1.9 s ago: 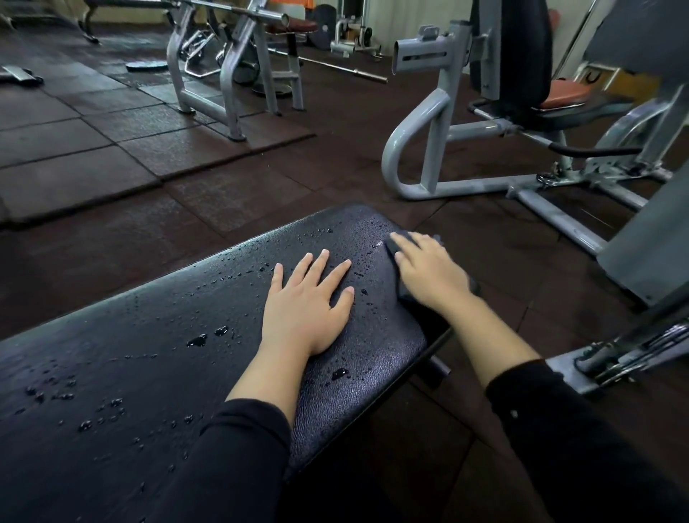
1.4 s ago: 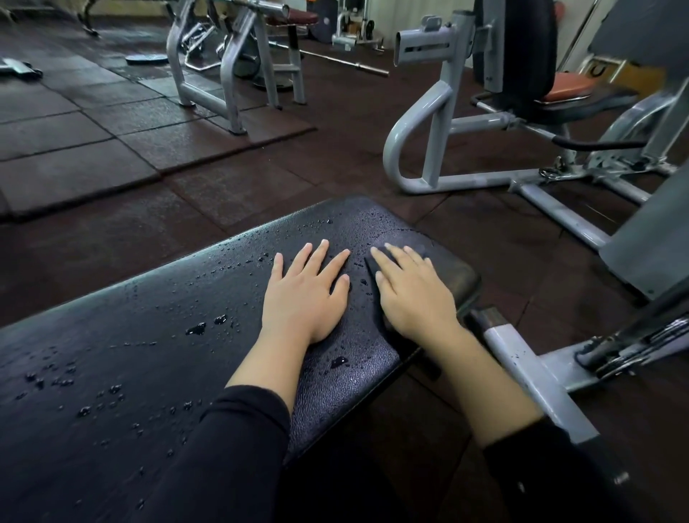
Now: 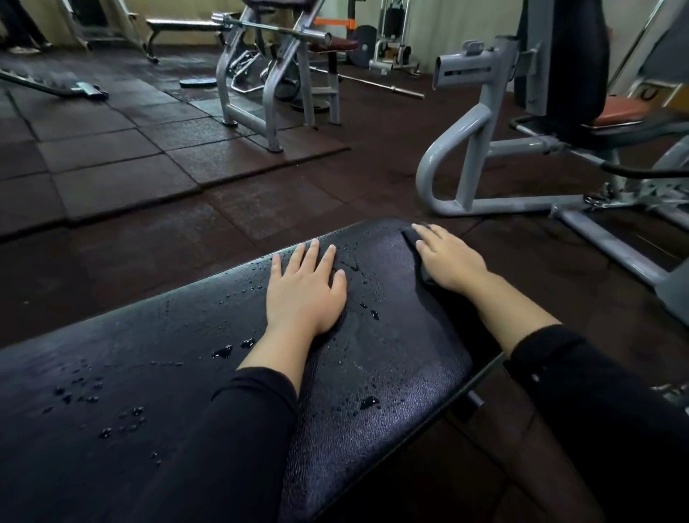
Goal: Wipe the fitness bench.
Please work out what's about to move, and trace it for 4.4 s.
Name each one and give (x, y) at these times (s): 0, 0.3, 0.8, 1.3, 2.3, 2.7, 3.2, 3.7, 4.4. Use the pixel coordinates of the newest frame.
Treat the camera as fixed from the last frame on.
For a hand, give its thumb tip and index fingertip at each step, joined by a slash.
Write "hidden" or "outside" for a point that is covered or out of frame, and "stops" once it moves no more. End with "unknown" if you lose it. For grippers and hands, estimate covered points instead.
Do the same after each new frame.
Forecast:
small dark cleaning cloth: (428, 254) (389, 289) (438, 272) (427, 258) (385, 225) (361, 248) (399, 248) (407, 239) (357, 364)
left hand: (338, 266)/(329, 238) (337, 265)/(329, 237) (336, 265)/(328, 237) (337, 265)/(328, 237) (330, 263)/(311, 233) (330, 263)/(312, 233) (331, 262)/(313, 233) (330, 263)/(314, 234) (271, 378)/(271, 327)
right hand: (418, 241)/(412, 225) (376, 276)/(370, 250) (431, 264)/(427, 242) (424, 246)/(420, 228) (374, 215)/(364, 212) (348, 242)/(335, 224) (388, 245)/(377, 225) (400, 224)/(391, 213) (347, 353)/(329, 321)

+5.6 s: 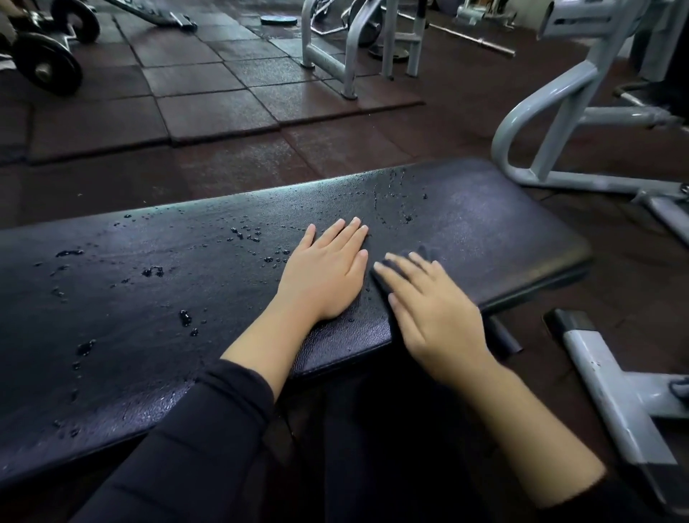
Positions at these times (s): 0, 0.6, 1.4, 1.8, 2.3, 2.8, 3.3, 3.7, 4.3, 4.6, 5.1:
small dark cleaning cloth: (404, 286) (402, 291) (396, 280) (373, 247) (385, 259) (416, 254) (426, 225) (355, 227) (338, 190) (395, 181) (336, 184)
left hand: (361, 248)/(363, 217) (359, 248)/(363, 216) (341, 238)/(334, 207) (339, 237)/(326, 206) (339, 238)/(325, 206) (340, 240)/(324, 209) (339, 239)/(323, 208) (310, 208)/(297, 185) (308, 206)/(296, 178) stops
right hand: (395, 292)/(381, 268) (391, 301)/(376, 275) (388, 283)/(375, 255) (360, 230)/(351, 203) (369, 260)/(358, 231) (408, 245)/(398, 217) (416, 212)/(409, 190) (344, 218)/(330, 195) (326, 186)/(311, 173) (389, 172)/(381, 162) (324, 175)/(315, 165)

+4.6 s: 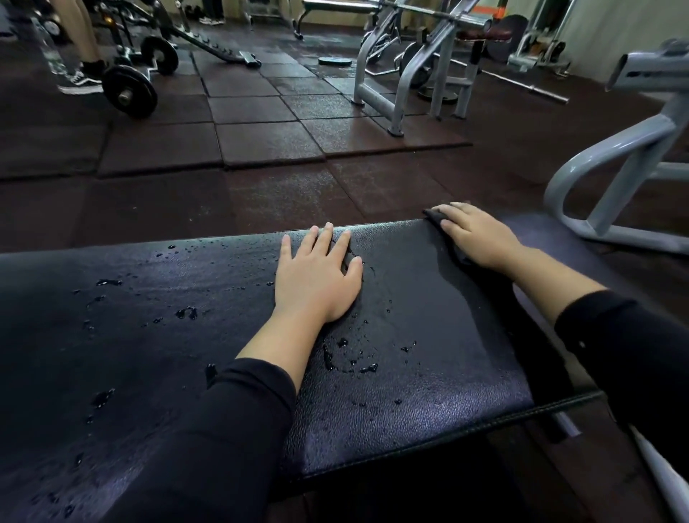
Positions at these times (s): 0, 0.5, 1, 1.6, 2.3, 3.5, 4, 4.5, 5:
small dark cleaning cloth: (450, 231) (385, 228) (397, 247) (432, 258) (353, 250) (273, 274) (258, 253) (302, 246) (315, 324)
left hand: (356, 253)/(346, 222) (354, 252)/(343, 221) (353, 251)/(345, 220) (352, 251)/(344, 223) (228, 269)/(219, 236) (210, 264)/(196, 230) (208, 261)/(198, 228) (209, 262)/(201, 228) (223, 271)/(217, 237)
right hand: (445, 221)/(435, 209) (375, 219)/(365, 207) (383, 243)/(374, 219) (424, 250)/(417, 226) (340, 239)/(336, 217) (268, 284)/(241, 261) (245, 255)/(230, 231) (292, 247)/(271, 226) (316, 346)/(277, 321)

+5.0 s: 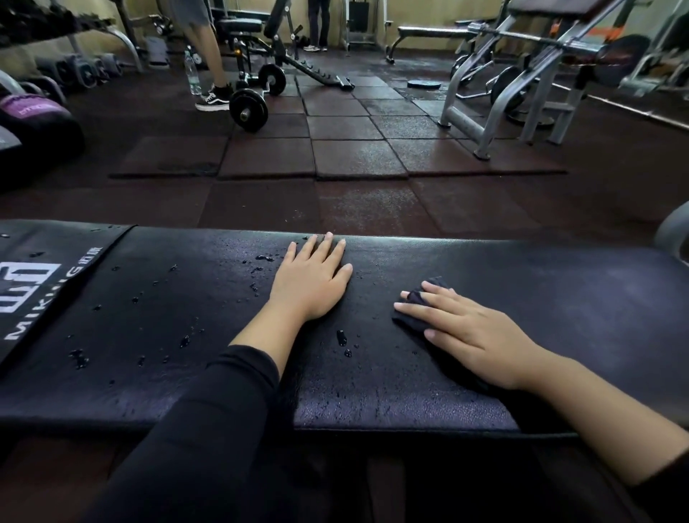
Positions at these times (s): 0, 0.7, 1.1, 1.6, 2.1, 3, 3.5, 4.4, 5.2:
small dark cleaning cloth: (428, 313) (389, 343) (458, 323) (457, 362) (398, 378) (375, 379) (310, 350) (234, 365) (241, 396)
left hand: (346, 262)/(341, 234) (337, 295)/(343, 264) (337, 294)/(344, 265) (336, 294)/(343, 265) (333, 293)/(341, 265) (198, 333)/(209, 297) (186, 354)/(201, 306) (166, 346)/(192, 305) (172, 345)/(193, 304)
right hand: (429, 330)/(395, 306) (379, 359)/(361, 324) (448, 332)/(426, 298) (452, 387)/(427, 350) (394, 410)/(373, 368) (362, 387)/(328, 357) (295, 357)/(279, 315) (230, 388)/(207, 355) (263, 439)/(210, 433)

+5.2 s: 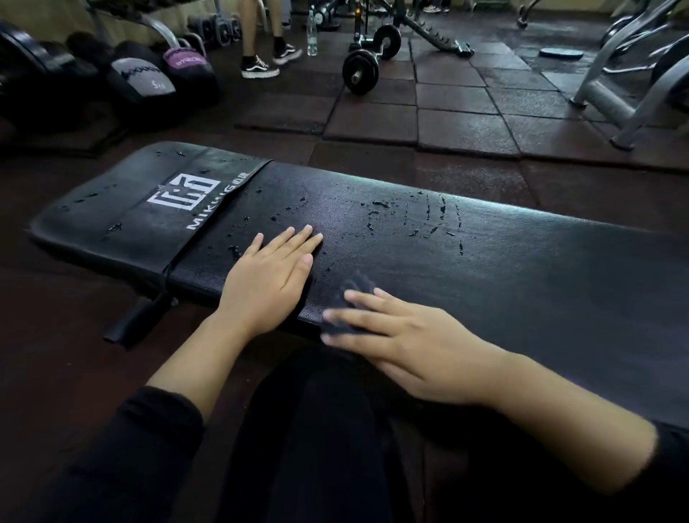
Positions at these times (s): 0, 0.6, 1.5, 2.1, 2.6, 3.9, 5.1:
small dark cleaning cloth: (357, 311) (392, 249) (369, 241) (376, 241) (427, 240) (378, 201) (399, 192)
left hand: (308, 256)/(319, 230) (339, 227)/(340, 200) (332, 220)/(335, 196) (333, 219)/(335, 195) (339, 221)/(337, 193) (335, 196)/(338, 173) (332, 196)/(336, 176)
right hand: (371, 350)/(329, 332) (391, 261)/(362, 234) (360, 241)/(342, 216) (366, 241)/(348, 219) (414, 245)/(394, 218) (366, 196)/(358, 177) (393, 178)/(386, 171)

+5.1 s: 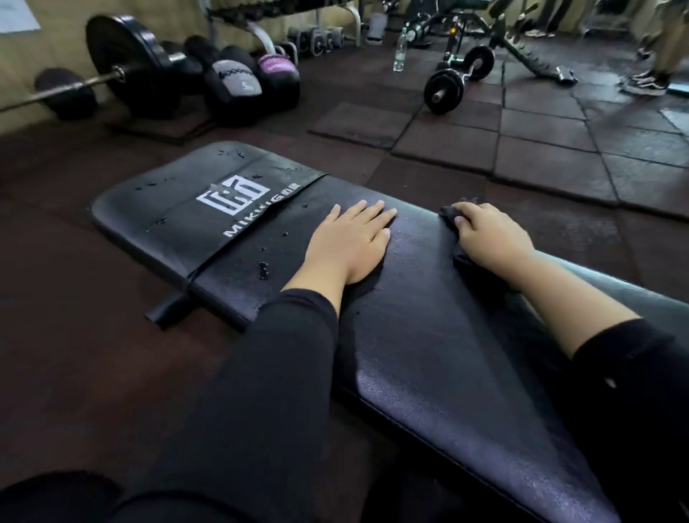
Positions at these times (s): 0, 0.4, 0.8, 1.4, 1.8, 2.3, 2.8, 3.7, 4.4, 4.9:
small dark cleaning cloth: (463, 232) (427, 221) (375, 202) (372, 198) (318, 196) (347, 185) (365, 195) (361, 218) (303, 262) (348, 269)
left hand: (383, 226)/(392, 203) (333, 197)/(348, 186) (287, 196)/(300, 176) (287, 192)/(301, 172) (288, 194)/(302, 172) (289, 194)/(303, 173) (289, 194)/(303, 173) (273, 217)/(284, 192) (258, 229)/(270, 203) (258, 229)/(270, 202)
right hand: (459, 216)/(452, 205) (424, 200)/(426, 187) (364, 198)/(369, 179) (361, 186)/(367, 174) (307, 201)/(303, 180) (338, 180)/(339, 168) (362, 193)/(354, 177) (357, 217)/(349, 196) (286, 259)/(293, 235) (326, 265)/(341, 236)

